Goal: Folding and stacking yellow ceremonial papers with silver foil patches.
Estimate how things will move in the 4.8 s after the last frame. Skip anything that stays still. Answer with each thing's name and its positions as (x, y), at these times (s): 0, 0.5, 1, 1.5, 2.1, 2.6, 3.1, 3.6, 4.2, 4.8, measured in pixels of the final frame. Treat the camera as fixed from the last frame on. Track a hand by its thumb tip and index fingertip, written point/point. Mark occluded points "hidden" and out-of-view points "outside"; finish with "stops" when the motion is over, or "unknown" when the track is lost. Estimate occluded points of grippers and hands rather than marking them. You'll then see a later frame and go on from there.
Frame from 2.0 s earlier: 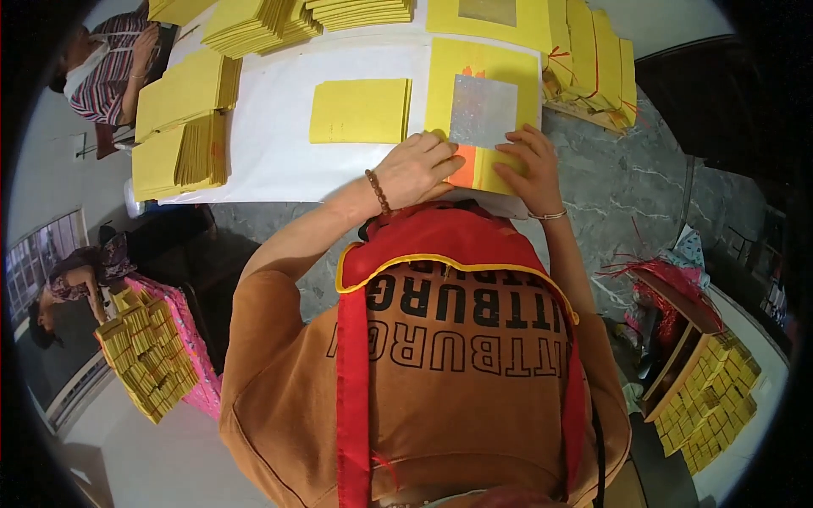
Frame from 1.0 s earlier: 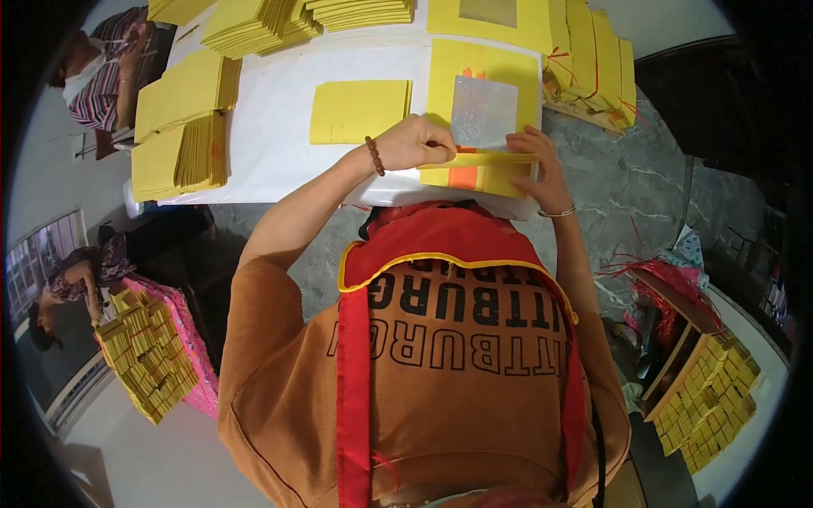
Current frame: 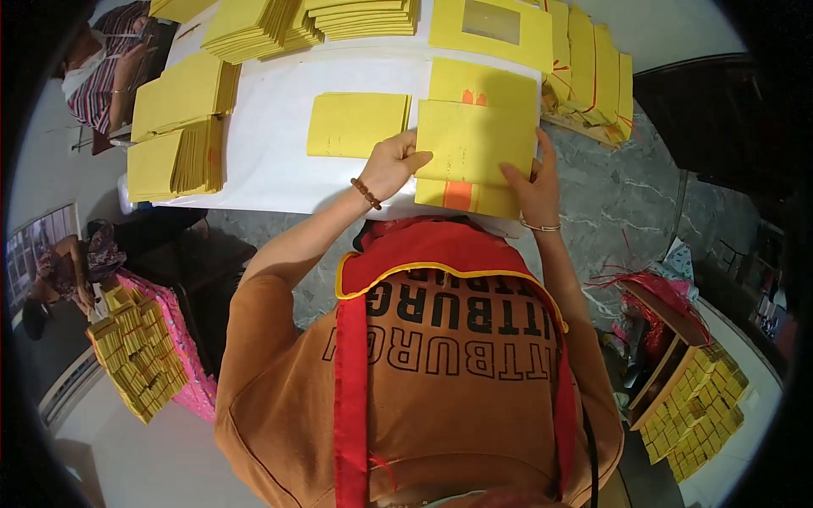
yellow paper sheaf with silver foil patch: (475, 142) (478, 142) (477, 141) (475, 139) (362, 126) (352, 124) stops
left hand: (426, 158)/(423, 156) (442, 147)/(444, 106) (470, 209)/(485, 163) (470, 168)/(489, 139) (348, 153)/(376, 132) (432, 202)/(453, 185) (439, 177)/(435, 174) (437, 174)/(442, 161) (429, 169)/(434, 160) (432, 130)/(423, 135)
right hand: (508, 164)/(525, 137) (504, 163)/(517, 140) (482, 207)/(490, 173) (541, 176)/(536, 148) (509, 182)/(507, 164) (496, 182)/(497, 169) (540, 163)/(502, 167) (505, 180)/(505, 163) (510, 191)/(512, 176) (502, 148)/(522, 121)

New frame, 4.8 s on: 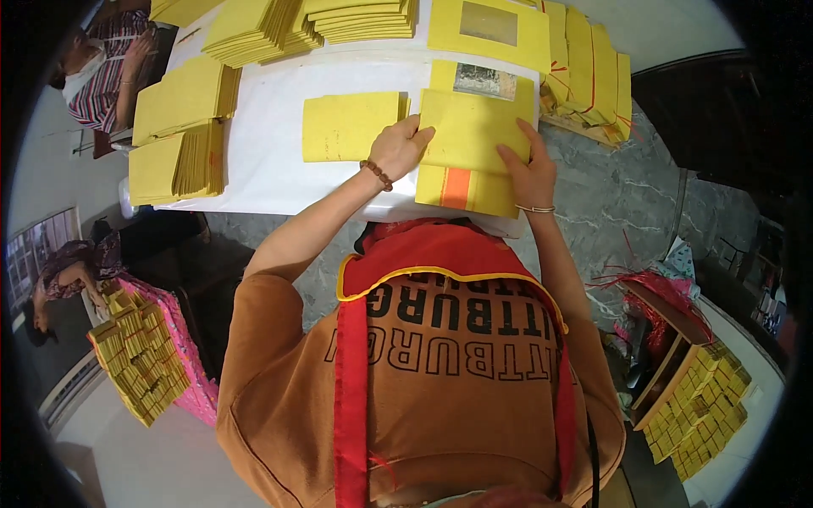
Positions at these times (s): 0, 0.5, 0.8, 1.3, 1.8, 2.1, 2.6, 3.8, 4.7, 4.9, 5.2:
yellow paper sheaf with silver foil patch: (475, 132) (475, 129) (474, 129) (477, 130) (477, 131) (474, 129) (361, 110) (354, 126) stops
left hand: (431, 132)/(421, 137) (430, 125)/(421, 134) (431, 127)/(419, 138) (477, 156)/(484, 121) (479, 176)/(486, 132) (472, 165)/(486, 138) (356, 131)/(367, 100) (445, 198)/(452, 180) (441, 172)/(441, 173) (442, 178)/(445, 173) (418, 155)/(443, 143)
right hand: (500, 148)/(519, 122) (507, 144)/(519, 127) (506, 144)/(515, 131) (506, 143)/(515, 131) (471, 197)/(484, 162) (483, 193)/(486, 165) (534, 168)/(532, 146) (506, 174)/(504, 168) (527, 169)/(509, 164) (508, 179)/(506, 170) (514, 181)/(515, 171)

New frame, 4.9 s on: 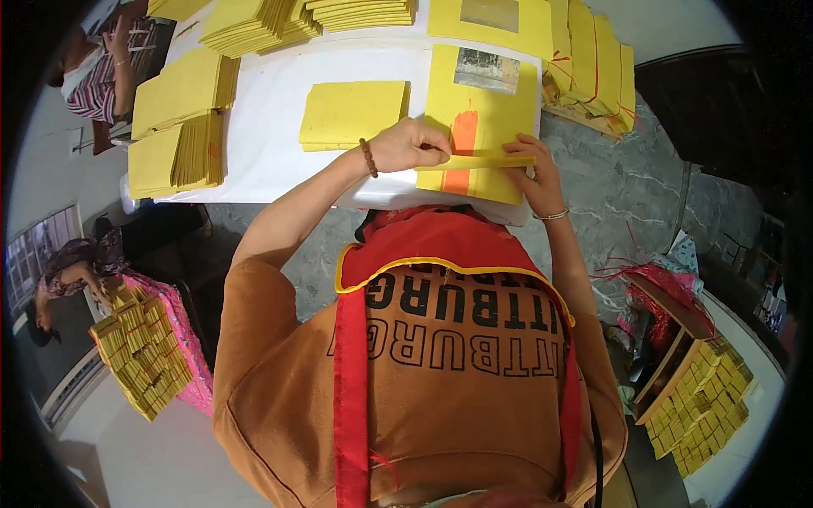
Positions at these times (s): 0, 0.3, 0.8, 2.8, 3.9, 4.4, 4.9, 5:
yellow paper sheaf with silver foil patch: (481, 114) (482, 112) (478, 140) (465, 129) (344, 109) stops
yellow paper sheaf with orange stripe: hidden hidden hidden (481, 73) (482, 123) (481, 117) stops
left hand: (444, 164)/(447, 159) (419, 141)/(445, 129) (428, 156)/(420, 158) (453, 151)/(475, 118) (426, 174)/(440, 144) (448, 168)/(446, 161) (424, 136)/(441, 123) (423, 142)/(440, 130)
right hand: (511, 166)/(509, 156) (517, 168)/(518, 157) (503, 171)/(506, 153) (530, 153)/(531, 127) (492, 173)/(491, 155) (530, 151)/(506, 150) (517, 160)/(514, 144) (519, 171)/(516, 156)

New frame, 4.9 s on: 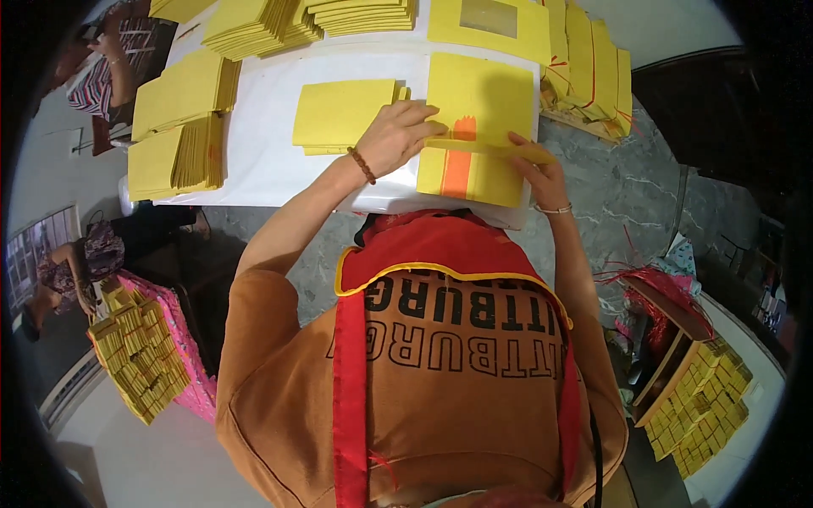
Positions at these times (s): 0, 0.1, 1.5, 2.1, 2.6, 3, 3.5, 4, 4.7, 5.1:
yellow paper sheaf with orange stripe: (480, 112) (480, 114) (478, 126) (479, 126) (478, 128) (347, 117) (353, 118) (348, 113) stops
left hand: (424, 141)/(440, 127) (423, 146)/(440, 134) (439, 127)/(436, 87) (479, 183)/(490, 138) (476, 155)/(495, 127) (340, 133)/(355, 105) (362, 163)/(364, 121) (444, 193)/(459, 171) (442, 168)/(442, 168) (444, 171)/(448, 164)
right hand: (515, 163)/(512, 148) (517, 175)/(514, 159) (506, 148)/(517, 125) (475, 196)/(489, 160) (547, 151)/(541, 133) (545, 152)/(535, 139) (500, 169)/(499, 155) (500, 168)/(499, 156) (530, 155)/(507, 152) (506, 171)/(507, 153)

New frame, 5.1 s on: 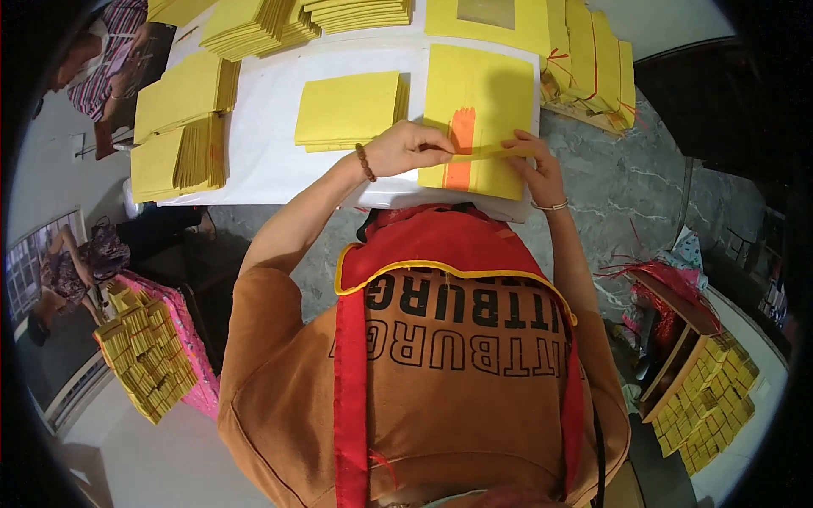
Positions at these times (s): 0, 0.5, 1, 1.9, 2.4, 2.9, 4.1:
yellow paper sheaf with orange stripe: (480, 110) (481, 148) (476, 125) (476, 128) (477, 123) (347, 111) (344, 105)
left hand: (444, 164)/(449, 157) (440, 165)/(444, 154) (442, 133)/(434, 112) unknown
right hand: (508, 163)/(508, 145) (520, 184)/(519, 167) (513, 141)/(525, 115) (512, 148)/(531, 120) (513, 170)/(512, 142) (534, 162)/(535, 136) (497, 166)/(497, 146)

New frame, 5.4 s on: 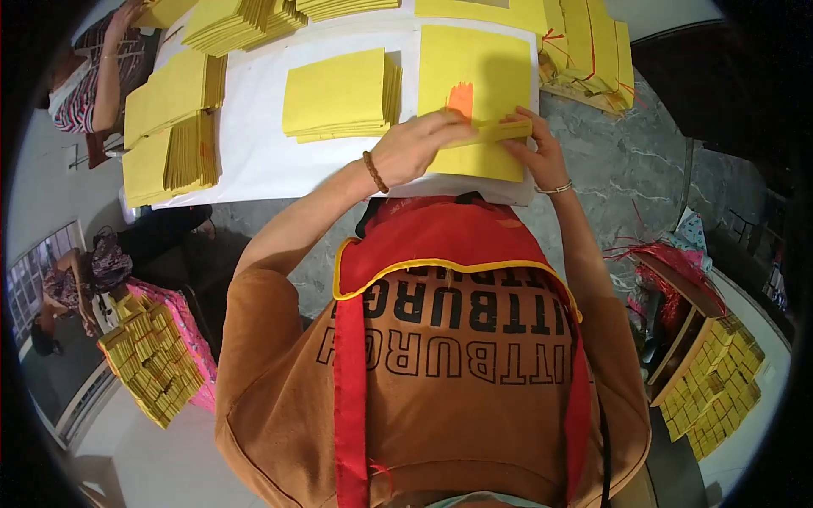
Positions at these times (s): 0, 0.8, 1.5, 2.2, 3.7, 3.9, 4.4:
yellow paper sheaf with orange stripe: (475, 89) (476, 91) (480, 93) (475, 110) (472, 113) (474, 110) (357, 73)
left hand: (446, 137)/(459, 130) (444, 167)/(462, 146) (428, 132)/(451, 117) (435, 125)/(419, 90) (472, 156)/(490, 111) (483, 149)/(498, 112) (329, 100)/(359, 60)
right hand: (510, 143)/(510, 122) (512, 142)/(506, 125) (532, 138)/(529, 123) (515, 130)/(525, 108) (509, 149)/(511, 119) (534, 136)/(533, 111) (580, 125)/(558, 100)

